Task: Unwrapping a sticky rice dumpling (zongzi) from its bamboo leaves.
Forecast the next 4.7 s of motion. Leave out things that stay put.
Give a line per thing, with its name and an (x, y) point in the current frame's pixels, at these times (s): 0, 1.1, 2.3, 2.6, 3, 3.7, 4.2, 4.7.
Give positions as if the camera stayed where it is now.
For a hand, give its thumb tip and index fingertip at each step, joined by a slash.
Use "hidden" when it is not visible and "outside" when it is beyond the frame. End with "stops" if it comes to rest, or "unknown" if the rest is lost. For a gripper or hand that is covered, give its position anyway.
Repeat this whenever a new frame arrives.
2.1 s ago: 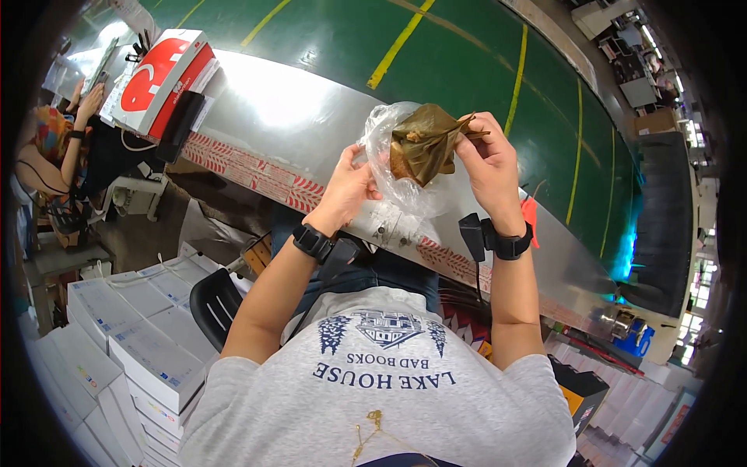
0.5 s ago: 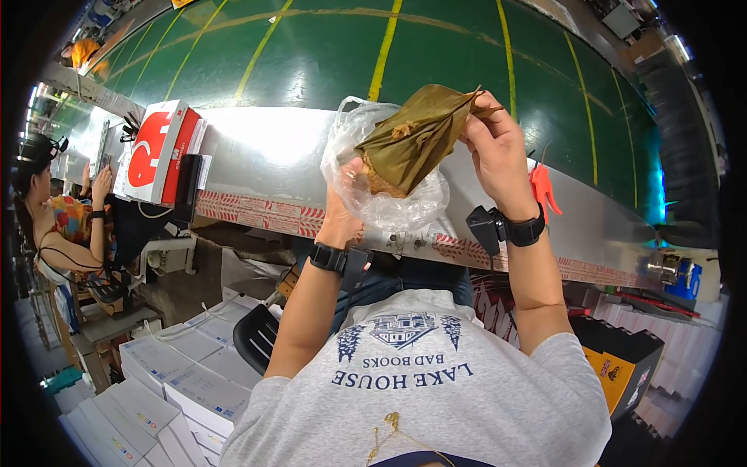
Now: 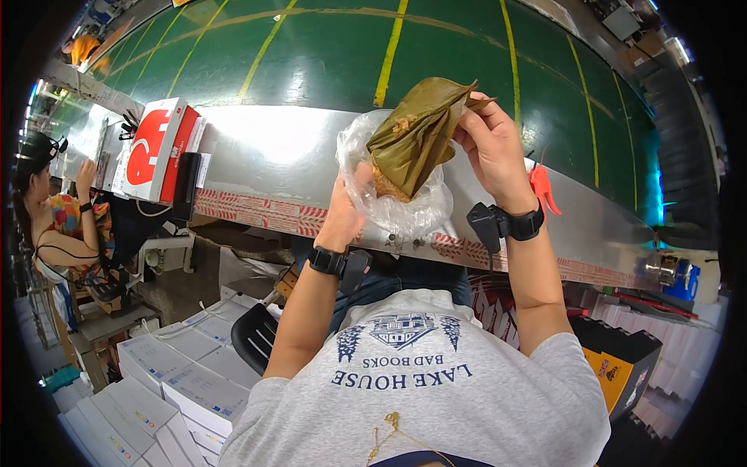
olive-green bamboo leaves: (420, 134) (378, 139) (405, 133) (409, 128) (407, 124) (401, 117) (401, 118) (400, 124)
brown sticky rice dumpling: (389, 184) hidden (375, 175) (364, 169) (352, 162) (353, 155) (349, 158) (344, 170)
clear plastic bag: (394, 198) (348, 161) (385, 191) (380, 186) (373, 180) (371, 177) (365, 183) (363, 195)
left hand: (368, 163)/(374, 146) (361, 158)/(356, 143) (356, 162)/(356, 148) (334, 159)/(356, 145) (316, 158)/(341, 138) (316, 165)/(338, 137) (309, 161)/(337, 131) (302, 163)/(328, 131)
right hand: (464, 107)/(454, 96) (387, 190)/(395, 129) (439, 126)/(442, 113) (469, 123)/(472, 113) (495, 131)/(499, 116) (511, 137)/(509, 119) (520, 129)/(514, 112) (528, 121)/(522, 111)

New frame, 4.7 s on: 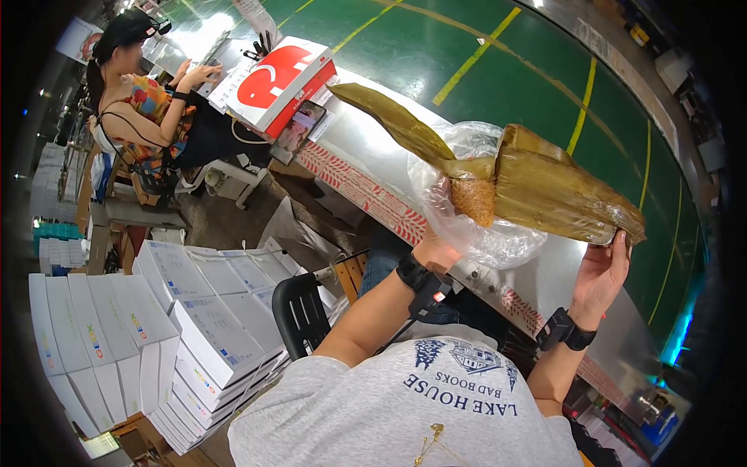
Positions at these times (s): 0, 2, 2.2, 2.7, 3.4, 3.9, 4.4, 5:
olive-green bamboo leaves: (537, 184) (554, 191) (554, 191) (561, 195) (568, 183) (570, 178) (559, 171) (555, 174)
brown sticky rice dumpling: (473, 198) (445, 221) (448, 224) (448, 233) (449, 246) (455, 253) (454, 253) (449, 258)
clear plastic bag: (479, 228) (465, 251) (468, 254) (471, 259) (474, 271) (479, 273) (479, 273) (473, 277)
left hand: (441, 174)/(472, 157) (451, 201)/(487, 192) (457, 203)/(489, 192) (465, 193)/(513, 210) (460, 188)/(515, 215) (433, 190)/(501, 218) (437, 193)/(501, 217) (448, 205)/(500, 228)
right hand: (625, 231)/(624, 220) (669, 219)/(672, 201) (671, 217)/(674, 199) (683, 197)/(685, 179) (694, 156)/(691, 126) (697, 127)/(693, 96) (692, 114)/(688, 83) (685, 110)/(681, 83)

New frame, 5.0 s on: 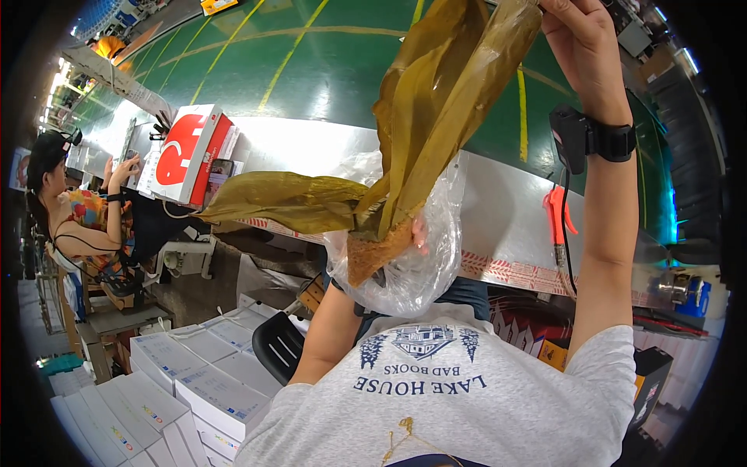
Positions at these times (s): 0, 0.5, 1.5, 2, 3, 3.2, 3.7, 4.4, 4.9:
olive-green bamboo leaves: (430, 126) (420, 136) (425, 139) (430, 138) (410, 134) (409, 137) (405, 138) (409, 127) (411, 128)
brown sticky rice dumpling: (377, 249) (380, 246) (405, 241) (421, 231) (403, 224) (397, 228) (400, 215) stops
clear plastic bag: (409, 257) (414, 249) (420, 244) (424, 244) (419, 234) (418, 236) (419, 230) (410, 228) (412, 230)
left hand: (354, 202)/(415, 200) (363, 204)/(406, 196) (347, 203)/(377, 198) (353, 204)/(387, 199) (365, 201)/(402, 197) (365, 200)/(403, 196) (364, 197)/(404, 192) (350, 197)/(376, 179) (356, 196)/(380, 178)

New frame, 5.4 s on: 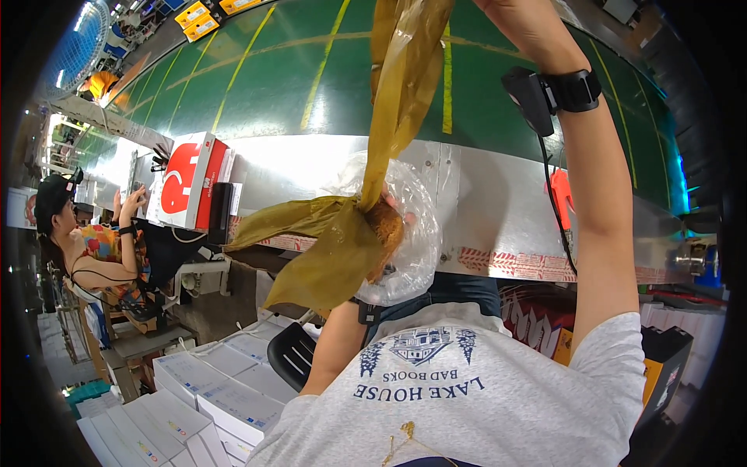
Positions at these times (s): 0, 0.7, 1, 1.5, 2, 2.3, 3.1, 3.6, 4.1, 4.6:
olive-green bamboo leaves: (383, 142) (394, 143) (389, 144) (385, 144) (385, 142) (389, 142) (396, 134) (400, 123) stops
left hand: (352, 212)/(373, 189) (353, 212)/(377, 195) (357, 216)/(383, 199) (356, 219)/(376, 200) (358, 211)/(382, 191) (359, 215)/(382, 196) (361, 214)/(379, 204) (369, 210)/(384, 201) (350, 209)/(365, 197) (363, 206)/(380, 196)

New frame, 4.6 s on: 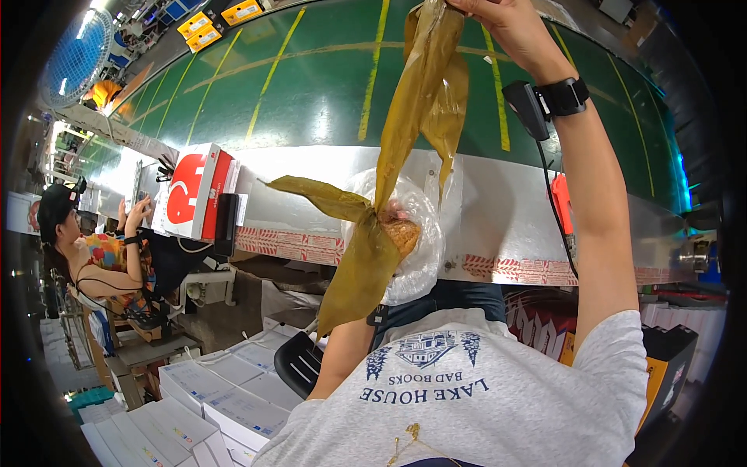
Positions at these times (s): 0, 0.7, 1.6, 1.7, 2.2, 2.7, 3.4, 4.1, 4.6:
olive-green bamboo leaves: (399, 138) (401, 136) (403, 137) (387, 148) (352, 172) (351, 164) (357, 170) (355, 172) (354, 149)
brown sticky rice dumpling: (402, 238) (399, 234) (402, 211) (398, 196) hidden hidden hidden hidden (406, 176)
clear plastic bag: (409, 248) (408, 244) (414, 223) (417, 207) (336, 178) (340, 169) (429, 188) (339, 174) (411, 194)
left hand: (368, 216)/(385, 205) (371, 222)/(383, 211) (362, 204)/(381, 195) (358, 195)/(377, 186) (333, 179)/(374, 140) (346, 171)/(379, 137) (360, 165)/(380, 137) (372, 178)/(381, 151) (363, 157)/(379, 137)
right hand: outside (462, 5)/outside (464, 35)/(459, 26) (450, 85)/(449, 66) (409, 214)/(385, 198) (399, 210)/(369, 193) (398, 162)/(375, 146) (394, 207)/(380, 194) (405, 152)/(375, 130)

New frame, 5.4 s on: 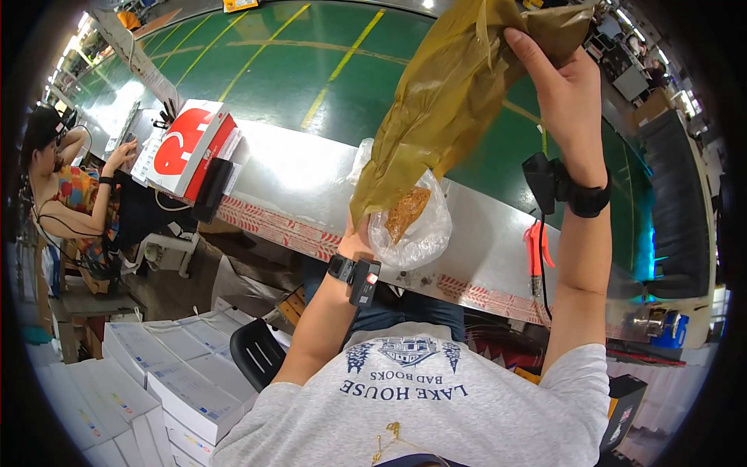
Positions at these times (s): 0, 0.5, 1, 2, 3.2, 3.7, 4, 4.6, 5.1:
olive-green bamboo leaves: (444, 99) (445, 104) (429, 106) (417, 89) (402, 70) (401, 76) (402, 82) (409, 89) (415, 94)
brown sticky rice dumpling: (406, 211) (402, 225) (395, 216) (395, 217) (386, 217) (386, 216) (385, 218) (389, 223) (392, 225)
clear plastic bag: (409, 224) (403, 234) (397, 226) (401, 220) (389, 217) (389, 216) (389, 218) (393, 224) (394, 226)
left hand: (385, 186)/(402, 174) (375, 194)/(396, 185) (365, 193)/(388, 187) (359, 186)/(383, 178) (357, 183)/(375, 174) (355, 180)/(369, 173) (355, 181)/(371, 175) (360, 182)/(375, 189) (359, 179)/(377, 193)
right hand: (514, 35)/(508, 26) (521, 20)/(512, 19) (512, 17)/(503, 15) outside/(473, 6) outside outside outside (468, 2)/(467, 3) (471, 8)/(469, 14)

